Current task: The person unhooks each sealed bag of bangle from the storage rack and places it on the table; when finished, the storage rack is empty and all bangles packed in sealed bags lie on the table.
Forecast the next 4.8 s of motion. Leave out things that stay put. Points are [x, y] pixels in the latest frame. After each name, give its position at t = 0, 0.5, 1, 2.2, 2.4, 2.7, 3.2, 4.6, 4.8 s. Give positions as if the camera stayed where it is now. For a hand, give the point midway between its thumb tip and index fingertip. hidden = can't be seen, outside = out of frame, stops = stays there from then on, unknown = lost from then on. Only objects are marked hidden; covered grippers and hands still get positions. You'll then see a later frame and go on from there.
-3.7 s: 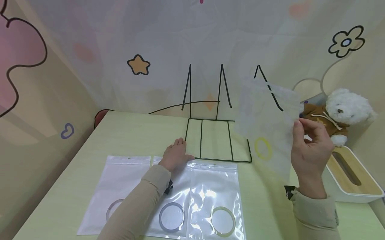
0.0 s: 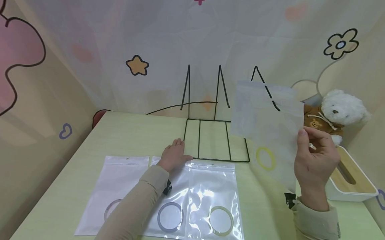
sealed bag with yellow bangle: [276, 139] [278, 140] [279, 142] [283, 148] [284, 149] [284, 150] [284, 154] [271, 185] [273, 188]
right hand: [298, 128] [301, 129] [301, 130] [307, 134] [307, 135] [308, 136] [311, 140] [293, 160] [293, 162]

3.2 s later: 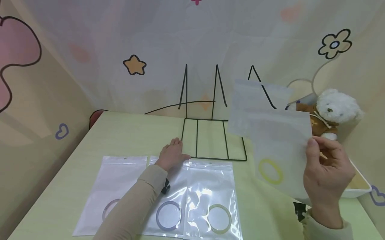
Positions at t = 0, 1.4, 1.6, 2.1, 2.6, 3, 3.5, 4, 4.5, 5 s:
sealed bag with yellow bangle: [280, 151] [268, 183] [270, 185] [269, 193] [265, 199] [265, 204] stops
right hand: [306, 137] [290, 158] [289, 159] [280, 169] [276, 180] [275, 187] [275, 177] [278, 143] [282, 120] [282, 115]

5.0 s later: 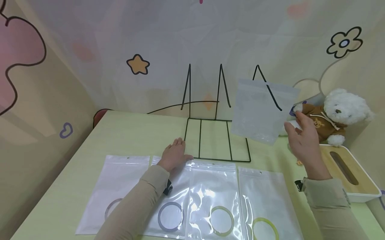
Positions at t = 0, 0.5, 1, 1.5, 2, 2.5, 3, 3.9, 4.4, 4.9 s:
frosted white sealed bag: [262, 111] [262, 111] [262, 111] [262, 109] [263, 111] [262, 112] [265, 115] [270, 123] [271, 129] [276, 134]
right hand: [288, 116] [285, 116] [279, 116] [277, 117] [276, 120] [277, 121] [278, 122] [282, 122] [285, 125] [290, 131]

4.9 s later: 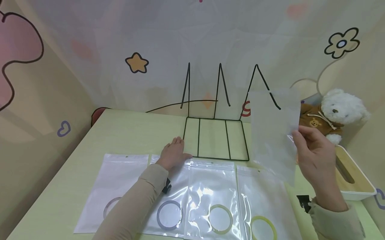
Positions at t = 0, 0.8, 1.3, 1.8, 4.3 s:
frosted white sealed bag: [274, 133] [298, 161] [320, 185] [328, 193] [331, 232]
right hand: [288, 130] [320, 156] [343, 175] [354, 182] unknown

